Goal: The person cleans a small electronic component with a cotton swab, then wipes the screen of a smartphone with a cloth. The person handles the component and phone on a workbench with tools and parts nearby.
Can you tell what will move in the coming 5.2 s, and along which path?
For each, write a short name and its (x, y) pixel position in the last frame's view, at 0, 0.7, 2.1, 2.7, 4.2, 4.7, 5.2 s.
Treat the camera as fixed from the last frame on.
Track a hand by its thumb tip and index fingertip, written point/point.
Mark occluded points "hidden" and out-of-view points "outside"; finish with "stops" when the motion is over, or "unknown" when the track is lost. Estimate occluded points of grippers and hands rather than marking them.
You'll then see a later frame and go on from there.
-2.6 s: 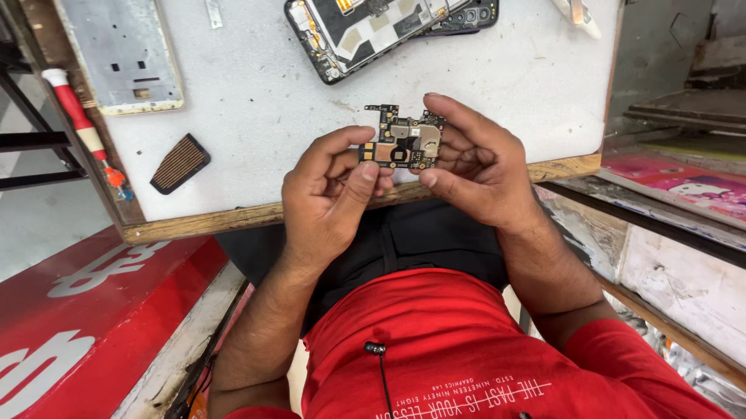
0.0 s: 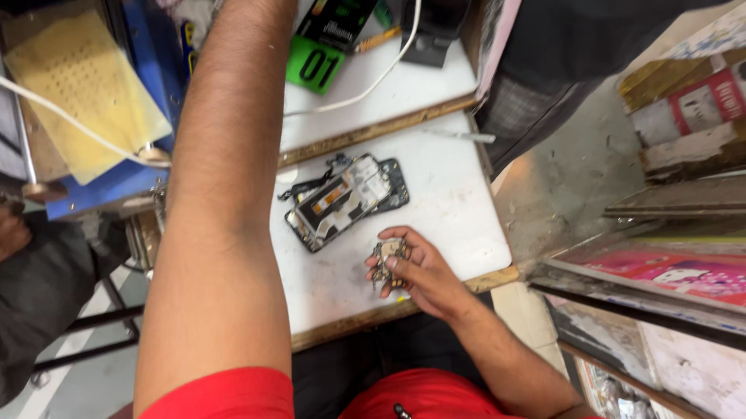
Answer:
small phone circuit board: (390, 262) (384, 262) (381, 270) (379, 272) (407, 291) (417, 289) (417, 285)
white toothbrush: hidden (106, 152) (70, 274) (112, 236) (386, 314) (378, 306) (395, 315)
left hand: (320, 18)/(304, 21) (282, 79)/(242, 77) (77, 281)/(66, 258) (103, 254)/(107, 244) (379, 343)/(387, 308) (383, 326)/(373, 328) (383, 319)/(375, 322)
right hand: (388, 260)/(380, 237) (384, 263)/(377, 239) (383, 266)/(375, 242) (384, 266)/(373, 245) (429, 255)/(401, 241) (438, 257)/(417, 243) (441, 253)/(420, 233)

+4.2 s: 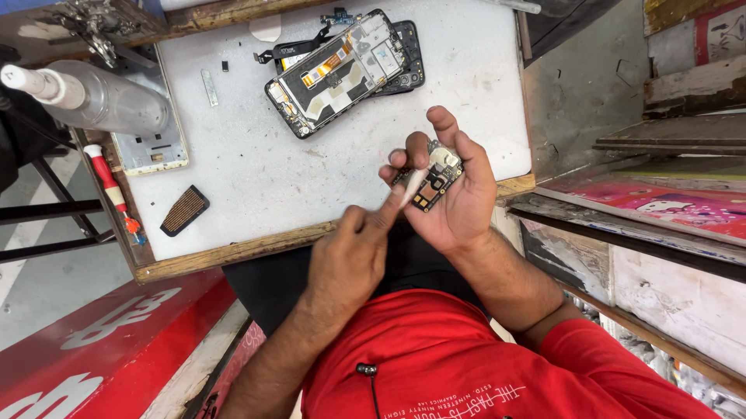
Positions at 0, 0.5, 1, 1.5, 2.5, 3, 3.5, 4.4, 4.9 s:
small phone circuit board: (431, 177) (442, 176) (444, 171) (436, 191) (447, 190) (449, 192) (448, 187) (420, 187) (434, 161)
white toothbrush: (399, 204) (388, 197) (407, 207) (398, 201) (405, 211) (399, 233) (412, 210) (378, 179) (399, 203)
left hand: (387, 236)/(403, 196) (392, 218)/(379, 221) (394, 211)/(383, 214) (401, 218)/(385, 219) (402, 222)/(386, 225) (393, 235)/(378, 237) (402, 226)/(387, 221) (379, 196)/(373, 180) (378, 212)/(407, 189)
right hand: (463, 135)/(433, 114) (476, 138)/(452, 118) (481, 132)/(459, 104) (491, 130)/(462, 109) (515, 118)/(479, 134) (522, 118)/(485, 147) (533, 98)/(487, 158) (458, 138)/(413, 137) (455, 134)/(452, 109)

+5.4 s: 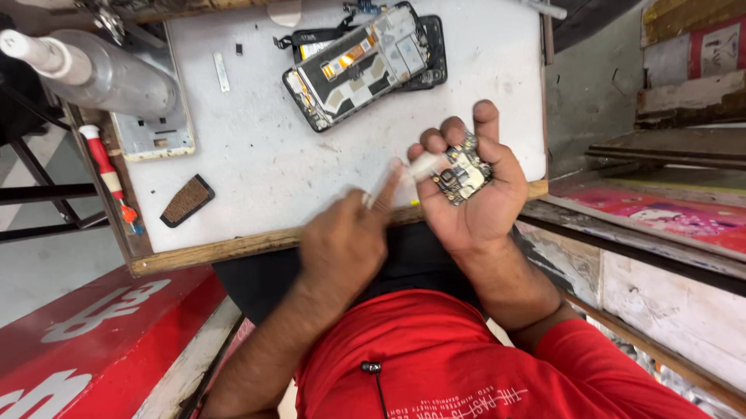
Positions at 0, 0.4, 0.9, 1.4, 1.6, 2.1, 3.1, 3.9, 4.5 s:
small phone circuit board: (460, 172) (458, 167) (457, 178) (451, 174) (450, 178) (457, 173) (449, 185) (424, 200) (431, 187)
white toothbrush: (393, 186) (424, 214) (397, 195) (398, 190) (394, 197) (414, 210) (398, 207) (374, 198) (386, 178)
left hand: (379, 206)/(413, 169) (391, 223)/(428, 200) (385, 212)/(425, 178) (389, 217)/(422, 188) (395, 220)/(411, 201) (392, 219)/(421, 195) (384, 222)/(417, 189) (403, 223)/(393, 215) (378, 210)/(383, 169)
right hand: (482, 137)/(480, 106) (496, 122)/(481, 109) (508, 127)/(477, 111) (503, 129)/(471, 111) (505, 128)/(472, 106) (508, 122)/(477, 106) (496, 138)/(472, 116) (466, 182)/(473, 141) (475, 154)/(455, 138)

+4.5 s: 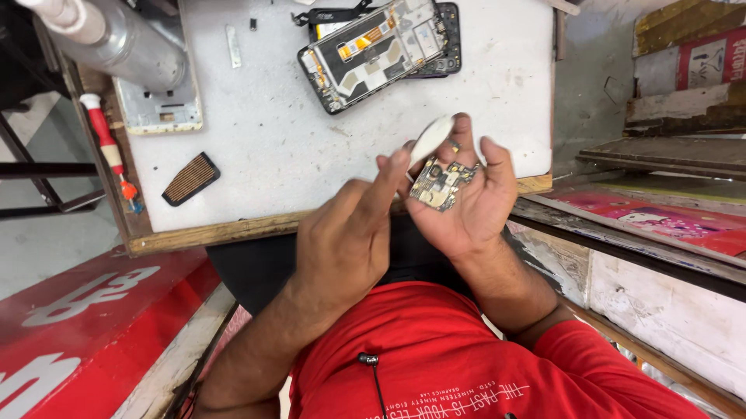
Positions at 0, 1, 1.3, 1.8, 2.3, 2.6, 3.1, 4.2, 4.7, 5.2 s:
small phone circuit board: (441, 182) (467, 181) (477, 183) (459, 176) (446, 170) (440, 170) (435, 162) (430, 163) stops
white toothbrush: (399, 169) (414, 206) (421, 221) (428, 211) (424, 202) (416, 205) (374, 219) (256, 122) (260, 136) (260, 136)
clear spray bottle with white nozzle: (119, 40) (119, 40) (119, 40) (119, 40) (119, 40) (119, 40) (119, 40) (119, 40) (74, 112) (390, 234)
left hand: (388, 202)/(398, 159) (415, 232)/(439, 208) (399, 235)/(437, 204) (406, 242)/(446, 208) (401, 241)/(440, 200) (395, 239)/(433, 195) (368, 239)/(374, 203) (266, 171)/(243, 124) (138, 116)/outside (413, 246)/(399, 182)
right hand: (486, 149)/(467, 131) (503, 156)/(501, 131) (509, 152)/(506, 132) (529, 135)/(483, 127) (514, 123)/(471, 113) (507, 124)/(465, 114) (468, 124)/(454, 111) (475, 121)/(451, 108) (473, 115)/(439, 107) (475, 113)/(433, 110)

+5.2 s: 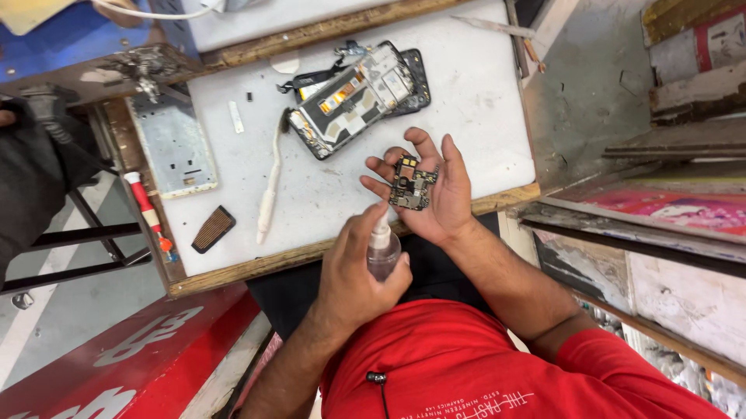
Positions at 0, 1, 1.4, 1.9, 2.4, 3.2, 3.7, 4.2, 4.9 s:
small phone circuit board: (411, 185) (408, 192) (410, 189) (416, 191) (438, 198) (443, 194) (439, 192) (442, 191) (432, 188)
white toothbrush: (275, 175) (275, 175) (275, 175) (346, 236) (402, 235) (404, 232) (390, 229) (409, 229) (420, 212)
clear spray bottle with white nozzle: (382, 249) (151, 194) (135, 155) stops
left hand: (404, 258)/(380, 203) (194, 185)/(81, 193) (187, 204)/(125, 198) (343, 266)/(336, 226) (386, 266)/(403, 226) (383, 264)/(403, 212) (381, 267)/(393, 225) (395, 262)/(417, 230) (403, 261)/(422, 220)
right hand: (448, 135)/(410, 137) (440, 137)/(401, 142) (445, 138)/(406, 140) (450, 140)/(414, 140) (475, 153)/(442, 151) (486, 144)/(444, 118) (486, 138)/(452, 137) (499, 140)/(462, 137) (494, 148)/(438, 155)

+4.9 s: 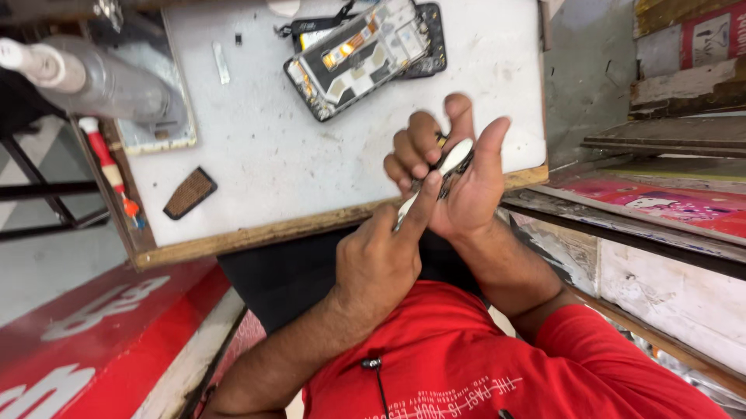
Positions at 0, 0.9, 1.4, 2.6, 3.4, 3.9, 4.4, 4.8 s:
small phone circuit board: (449, 163) (426, 171) (433, 170) (438, 177) (450, 165) (456, 168) stops
white toothbrush: (423, 190) (420, 204) (420, 211) (393, 194) (391, 210) (407, 206) (396, 195) (420, 220)
left hand: (405, 241)/(435, 197) (401, 235)/(426, 186) (403, 239)/(429, 203) (374, 230)/(403, 186) (372, 244)/(398, 197) (396, 233)/(428, 202) (392, 230)/(422, 193) (405, 240)/(436, 203)
right hand: (520, 123)/(461, 126) (505, 115)/(435, 109) (512, 117)/(449, 102) (500, 116)/(448, 98) (516, 101)/(466, 93) (533, 104)/(487, 92) (532, 109)/(491, 88) (535, 110)/(494, 74)

